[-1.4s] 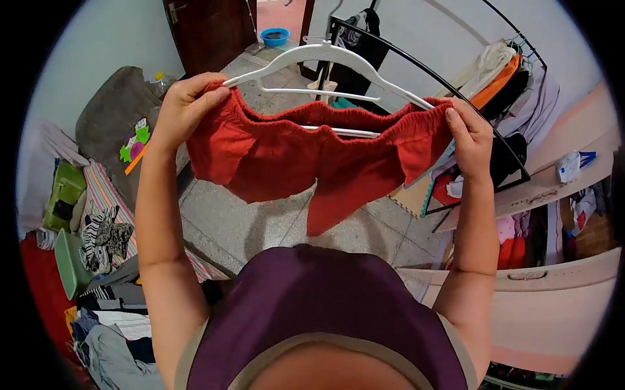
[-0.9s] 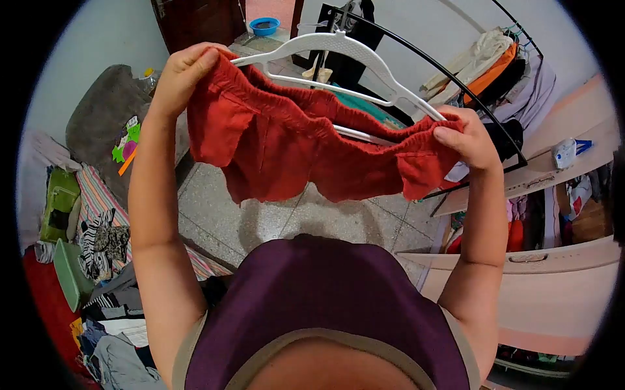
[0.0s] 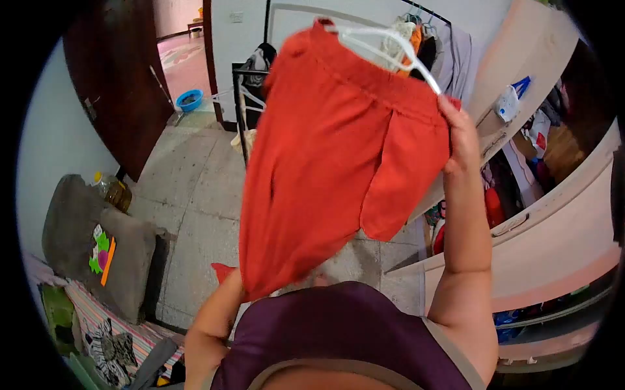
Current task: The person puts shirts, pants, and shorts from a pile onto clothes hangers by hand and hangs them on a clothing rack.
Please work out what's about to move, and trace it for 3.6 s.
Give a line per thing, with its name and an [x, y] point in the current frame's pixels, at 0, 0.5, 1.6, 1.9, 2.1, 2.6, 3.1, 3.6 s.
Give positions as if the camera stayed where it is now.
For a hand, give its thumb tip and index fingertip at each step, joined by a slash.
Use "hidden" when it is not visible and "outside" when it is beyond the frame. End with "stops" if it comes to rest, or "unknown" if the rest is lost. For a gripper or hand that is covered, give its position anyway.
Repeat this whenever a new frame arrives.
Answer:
red pants: [327, 156] [387, 136] [375, 50] [378, 49] [384, 52] [388, 56] [384, 56] [382, 36]
white plastic hanger: [383, 44] [429, 77] [396, 10] [396, 14] [395, 10] [401, 9] [398, 11] [392, 11]
left hand: [265, 237]/[277, 235] [300, 235]/[300, 222] [332, 70]/[332, 65] [319, 71]/[315, 71] stops
right hand: [441, 98]/[428, 96] [457, 119]/[451, 119] [403, 26]/[402, 26] [399, 23]/[398, 25] [404, 18]/[406, 20] [410, 17]/[412, 19] [403, 20]/[408, 23] [365, 72]/[362, 63]

